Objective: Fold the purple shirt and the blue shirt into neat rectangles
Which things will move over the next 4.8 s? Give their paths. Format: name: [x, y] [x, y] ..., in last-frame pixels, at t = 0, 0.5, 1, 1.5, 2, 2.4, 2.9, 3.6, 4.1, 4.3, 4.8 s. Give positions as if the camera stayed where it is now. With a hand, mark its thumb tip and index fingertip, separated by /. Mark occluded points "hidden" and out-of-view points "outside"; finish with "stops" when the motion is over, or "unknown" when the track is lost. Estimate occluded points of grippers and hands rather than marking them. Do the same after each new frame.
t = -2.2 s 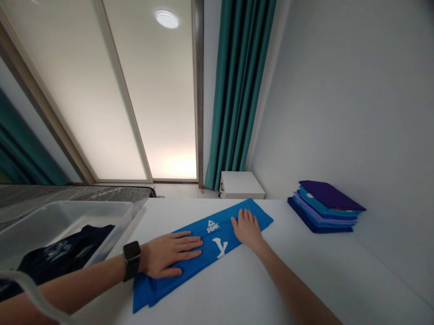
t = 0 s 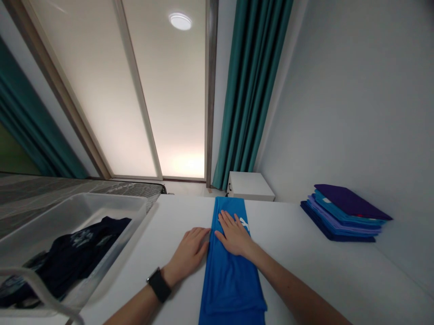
left hand: [207, 242]/[213, 232] [219, 214]/[221, 204] [223, 211]/[223, 201] [221, 233]/[225, 218] [218, 252]/[223, 232] [215, 277]/[223, 276] [220, 319]/[221, 312] [212, 310]/[211, 313] [209, 301]/[208, 312] [207, 294]/[213, 299] [209, 303]/[213, 309]
right hand: [215, 231]/[219, 215] [217, 254]/[223, 231] [221, 258]/[224, 234] [219, 278]/[220, 246] [236, 285]/[229, 276] [244, 306]/[240, 299] [268, 307]/[252, 303] [260, 313]/[255, 301] [264, 314]/[255, 306] [263, 313]/[254, 309] [226, 315]/[218, 311]

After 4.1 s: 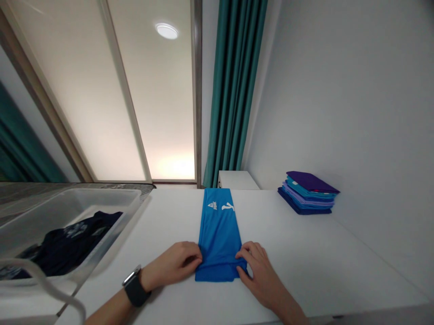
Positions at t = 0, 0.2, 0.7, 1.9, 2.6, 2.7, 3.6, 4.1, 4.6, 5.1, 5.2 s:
left hand: [199, 259]/[199, 268] [197, 254]/[202, 258] [199, 261]/[202, 265] [209, 223]/[211, 210] [209, 204]/[210, 196] [208, 203]/[210, 196] [214, 203]/[212, 195] [208, 203]/[209, 195] [201, 225]/[210, 221] [203, 238]/[211, 233] [208, 252]/[213, 250]
right hand: [243, 266]/[236, 261] [242, 265]/[235, 263] [213, 270]/[207, 268] [196, 285]/[194, 252] [197, 290]/[194, 255] [197, 291]/[194, 254] [197, 292]/[194, 254] [197, 294]/[192, 259] [197, 293]/[192, 258] [223, 261]/[216, 254] [229, 259]/[222, 257]

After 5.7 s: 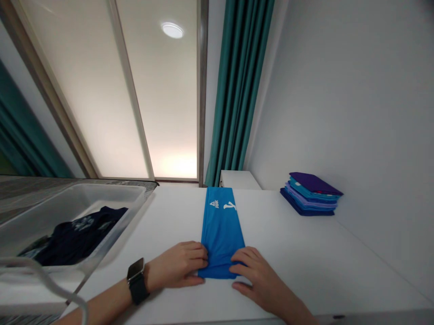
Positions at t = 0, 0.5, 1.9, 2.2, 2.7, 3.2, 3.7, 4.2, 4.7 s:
blue shirt with white print: [222, 227] [222, 227] [223, 237] [225, 228] [221, 219] [220, 216] stops
left hand: [206, 287]/[209, 275] [205, 289]/[213, 269] [212, 278]/[210, 280] [214, 231]/[212, 234] [212, 210]/[210, 212] [210, 206]/[209, 208] [209, 205]/[208, 205] [210, 231]/[208, 219] [211, 233]/[210, 222]
right hand: [232, 284]/[229, 274] [231, 266]/[231, 273] [233, 281]/[233, 287] [227, 237]/[229, 240] [223, 214]/[223, 216] [222, 211]/[220, 211] [222, 211]/[221, 210] [235, 220]/[233, 215] [234, 221]/[232, 214]

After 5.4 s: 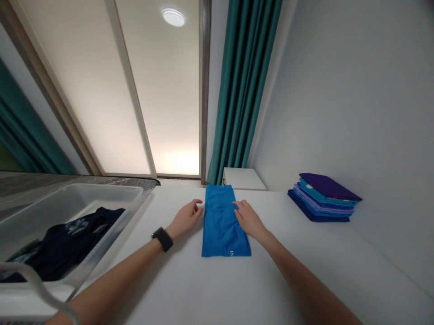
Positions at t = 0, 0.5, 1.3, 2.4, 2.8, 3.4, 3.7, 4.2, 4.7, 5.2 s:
blue shirt with white print: [223, 220] [223, 221] [224, 221] [223, 220] [224, 219] [222, 220] [222, 223] [222, 228] stops
left hand: [203, 208]/[203, 204] [209, 212]/[212, 210] [230, 239]/[229, 220] [208, 221]/[210, 208] [203, 216]/[204, 204] [216, 232]/[219, 218] [216, 236]/[219, 222] [203, 207]/[206, 206] [209, 193]/[208, 193] [210, 190]/[212, 191]
right hand: [236, 210]/[232, 204] [228, 214]/[229, 212] [228, 211]/[227, 210] [232, 217]/[231, 206] [247, 214]/[247, 206] [220, 231]/[221, 216] [220, 235]/[220, 220] [220, 244]/[221, 226] [207, 249]/[205, 228] [205, 250]/[202, 229]

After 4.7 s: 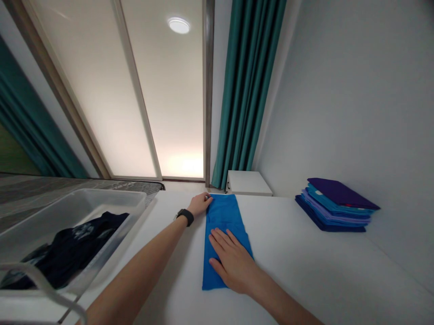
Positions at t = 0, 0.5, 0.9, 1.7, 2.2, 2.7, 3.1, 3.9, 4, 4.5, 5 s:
left hand: [211, 199]/[211, 199] [213, 196]/[215, 197] [210, 196]/[212, 196] [211, 199]/[212, 197] [209, 198]/[212, 198] [216, 210]/[217, 198] [211, 207]/[213, 199] [222, 262]/[225, 233] [222, 264]/[225, 236] [202, 240]/[206, 223] [202, 235]/[210, 224]
right hand: [209, 261]/[207, 237] [206, 261]/[204, 239] [206, 261]/[204, 238] [230, 200]/[231, 201] [234, 199]/[232, 200] [222, 212]/[224, 200] [220, 212]/[224, 201] [223, 254]/[226, 229] [224, 255]/[227, 229] [245, 239]/[242, 225] [245, 225]/[240, 224]

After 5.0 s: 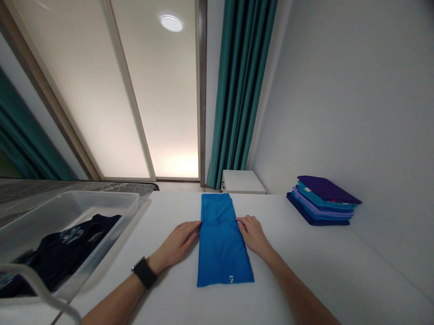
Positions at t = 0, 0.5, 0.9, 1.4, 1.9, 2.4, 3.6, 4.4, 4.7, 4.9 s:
left hand: [197, 234]/[205, 222] [196, 233]/[204, 222] [200, 236]/[206, 221] [207, 242]/[209, 225] [190, 228]/[197, 219] [217, 291]/[222, 273] [189, 253]/[211, 233] [202, 276]/[211, 258] unknown
right hand: [239, 222]/[235, 222] [238, 223]/[235, 225] [242, 222]/[235, 221] [223, 243]/[223, 227] [237, 220]/[236, 223] [226, 254]/[225, 258] [225, 275]/[217, 266] [226, 276]/[227, 277] [221, 228]/[224, 230] [219, 214]/[221, 217]

